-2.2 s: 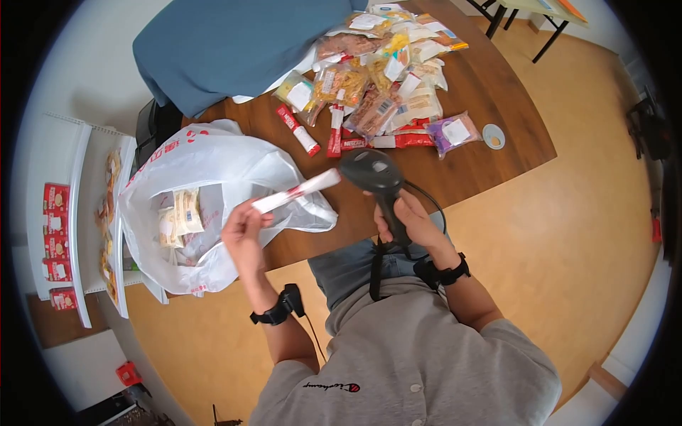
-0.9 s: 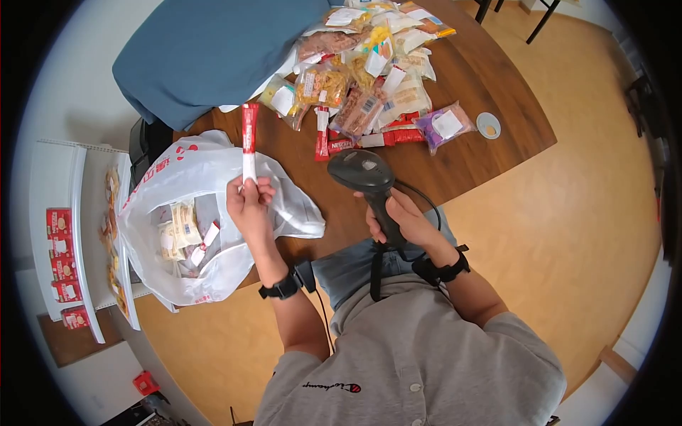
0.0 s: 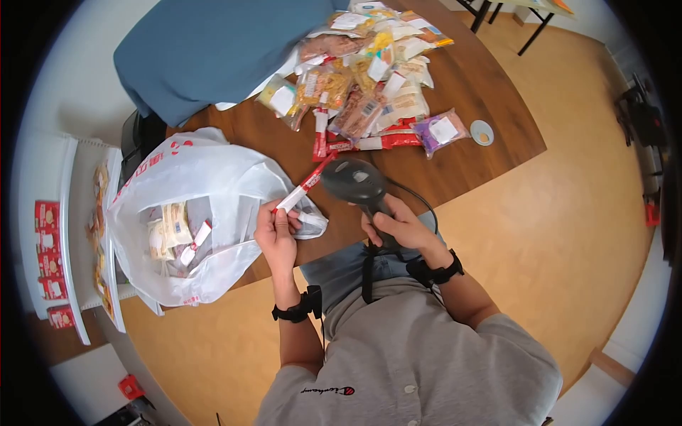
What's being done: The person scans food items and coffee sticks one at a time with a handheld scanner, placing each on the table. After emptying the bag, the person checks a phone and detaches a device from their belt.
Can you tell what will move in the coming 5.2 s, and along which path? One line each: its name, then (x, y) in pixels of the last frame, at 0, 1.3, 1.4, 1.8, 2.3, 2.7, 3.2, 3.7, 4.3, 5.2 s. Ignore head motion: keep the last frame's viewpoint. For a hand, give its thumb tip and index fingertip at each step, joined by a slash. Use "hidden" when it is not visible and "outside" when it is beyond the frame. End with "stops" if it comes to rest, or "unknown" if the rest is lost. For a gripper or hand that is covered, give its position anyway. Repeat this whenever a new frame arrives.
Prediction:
red and white coffee stick: (306, 184) (202, 219) stops
yellow-green snack packet with white label: (281, 99) (281, 97) (278, 97) (262, 144) (307, 190) (304, 179) (191, 236) (171, 240) stops
clear packet of orange snacks: (324, 85) (324, 85) (324, 85) (324, 85) (324, 85) (324, 85) (324, 85) (324, 85) (321, 128) (313, 168)
left hand: (280, 208)/(285, 204) (295, 110)/(299, 124) (287, 110)/(292, 121) (237, 160)/(240, 168) (270, 194)/(274, 201) (268, 189)/(272, 192) (175, 257)/(179, 260) (247, 153)/(244, 145) (292, 133)/(295, 121) (292, 193)/(295, 190)
right hand: (372, 217)/(356, 204) (386, 205)/(359, 195) (385, 206)/(359, 196) (384, 208)/(361, 198) (386, 220)/(359, 209) (383, 224)/(359, 211) (386, 216)/(356, 200) (383, 212)/(357, 199) (381, 211)/(361, 200) (384, 216)/(358, 205)

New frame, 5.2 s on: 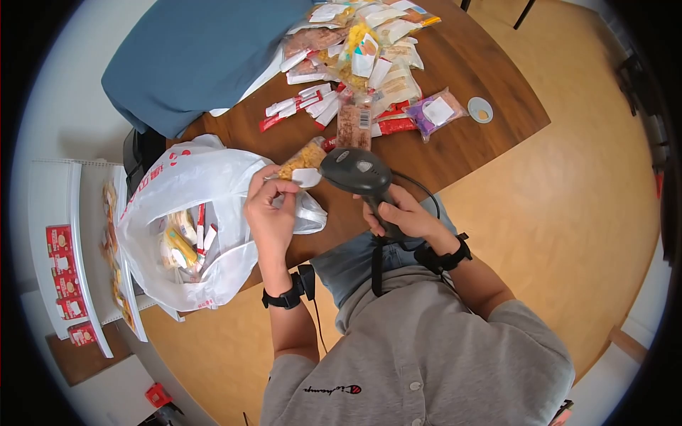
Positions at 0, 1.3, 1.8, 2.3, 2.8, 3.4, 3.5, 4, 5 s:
black handheld barcode scanner: (364, 181) (412, 177) (391, 182) (374, 181) (378, 175) (385, 171) (384, 172) (384, 169) (375, 180)
clear packet of orange snacks: (303, 165) (195, 235) stops
clear packet of brown snacks with barcode: (355, 121) (356, 128) (318, 152) (251, 186) (201, 201) stops
red and white coffee stick: (361, 133) (361, 133) (361, 133) (361, 133) (361, 133) (356, 138) (352, 142) (328, 165) (218, 207)
left hand: (289, 191)/(291, 187) (364, 150)/(336, 138) (310, 174)/(292, 163) (241, 222)/(223, 208) (202, 237)/(201, 228) (321, 154)/(317, 148) (314, 162)/(309, 159) (315, 185)/(306, 178) (215, 239)/(217, 231)
right hand: (380, 207)/(355, 197) (429, 199)/(398, 192) (418, 196)/(386, 199) (403, 195)/(373, 201) (403, 182)/(369, 189) (409, 178)/(372, 185) (408, 178)/(372, 185) (407, 177)/(372, 183) (399, 193)/(373, 197)

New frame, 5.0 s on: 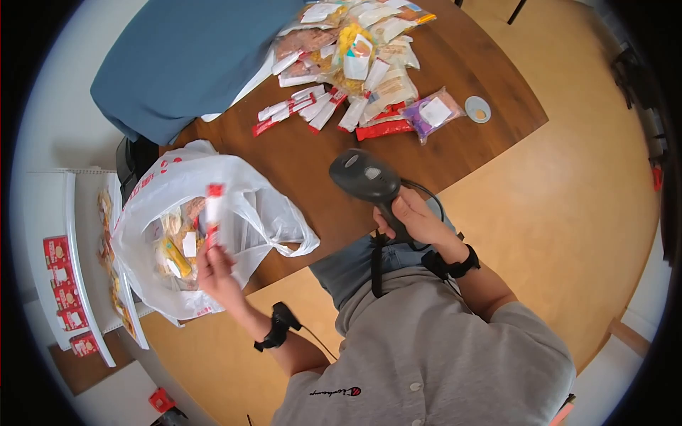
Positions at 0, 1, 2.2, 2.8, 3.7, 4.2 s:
black handheld barcode scanner: (372, 186) (377, 180) (359, 190) (378, 174) (452, 185) (445, 182)
red and white coffee stick: (213, 216) (204, 239) stops
red and white coffee stick: (280, 116) (291, 115) (292, 182) (185, 244) stops
purple snack packet: (434, 112) (434, 112) (434, 112) (434, 112) (450, 113) (455, 111)
left hand: (211, 249)/(214, 240) (271, 132)/(263, 127) (274, 209)/(272, 201) (177, 249)/(169, 248) (438, 130)/(424, 105) (451, 124)/(432, 102)
right hand: (397, 200)/(370, 202) (398, 188)/(371, 191) (378, 207)/(358, 200) (403, 179)/(368, 180) (482, 202)/(429, 187) (476, 201)/(424, 188)

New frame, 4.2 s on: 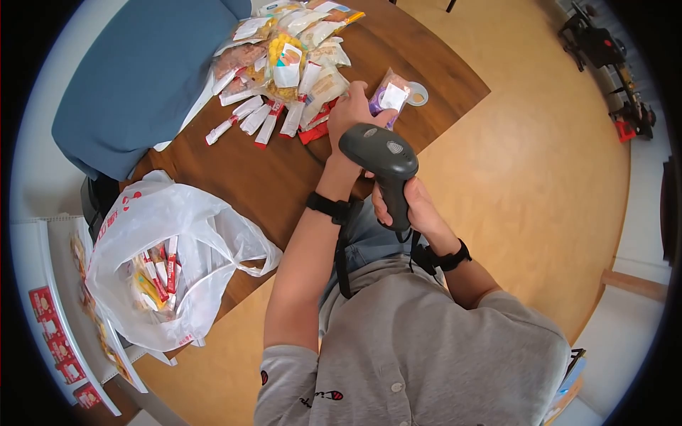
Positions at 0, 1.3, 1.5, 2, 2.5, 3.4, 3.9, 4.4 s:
black handheld barcode scanner: (386, 165) (317, 199) (309, 201) (293, 216) (320, 175) (334, 162) (334, 161) (327, 166)
purple snack packet: (390, 98) (220, 202) (223, 200) (220, 215) (145, 282) stops
yellow snack packet with teal and white label: (286, 63) (286, 63) (286, 63) (286, 63) (286, 63) (285, 63) (275, 81) (218, 161)
left hand: (388, 111)/(366, 94) (225, 232)/(215, 229) (230, 229)/(228, 236) (227, 247)/(224, 257) (160, 296)/(154, 289) (287, 85)/(278, 91) (270, 93)/(267, 94) (219, 187)/(213, 186)
right hand: (420, 177)/(368, 176) (341, 208)/(316, 213) (335, 211)/(308, 216) (316, 222)/(301, 231) (343, 166)/(309, 187) (360, 149)/(319, 168) (360, 149)/(318, 168) (351, 157)/(314, 176)

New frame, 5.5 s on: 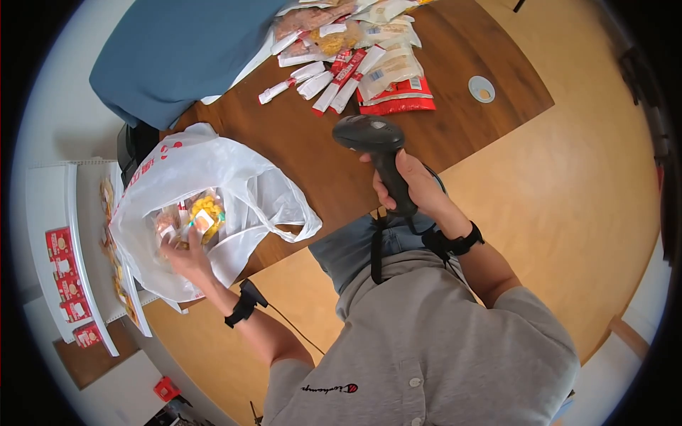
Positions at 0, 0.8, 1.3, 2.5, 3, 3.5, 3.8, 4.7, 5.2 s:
black handheld barcode scanner: (379, 152) (385, 148) (385, 144) hidden (389, 163) (381, 170) (375, 167) (375, 130) (387, 141)
red and white coffee stick: (340, 81) (340, 81) (340, 81) (333, 83) (328, 153) (326, 152) (321, 155) (326, 156) (280, 195)
left hand: (189, 228)/(167, 237) (215, 171)/(193, 168) (147, 170)/(149, 166) (337, 106)/(320, 103) (319, 167)/(322, 169) (314, 174)/(315, 168) (313, 175)/(316, 167) (311, 174)/(310, 165) (273, 225)/(267, 214)

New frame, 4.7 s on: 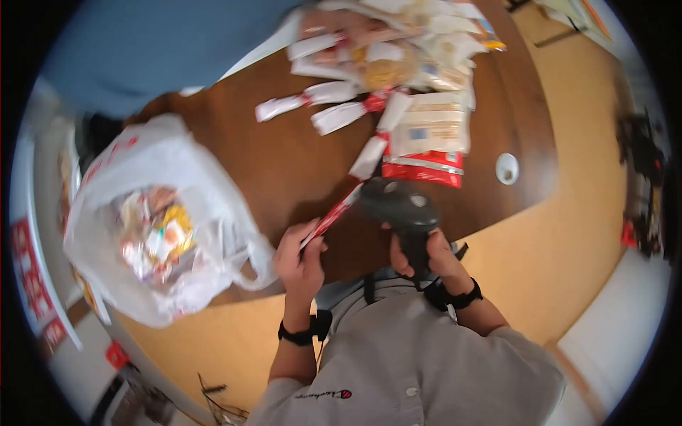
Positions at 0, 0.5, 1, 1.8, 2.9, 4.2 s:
black handheld barcode scanner: (406, 217) (417, 239) (429, 246) (448, 221) (416, 237) (437, 224)
red and white coffee stick: (335, 213) (292, 280) hidden hidden hidden hidden
red and white coffee stick: (382, 135) (382, 135) (382, 135) (363, 176) (340, 199) hidden
left hand: (315, 234)/(315, 222) (275, 297)/(268, 284) (286, 224)/(267, 211) (364, 201)/(345, 198) (314, 226)/(306, 216) (341, 147)/(327, 135)
right hand: (442, 237)/(384, 232) (447, 245)/(393, 239) (456, 255)/(403, 244) (472, 231)/(424, 214) (437, 262)/(402, 236) (468, 234)/(415, 216)

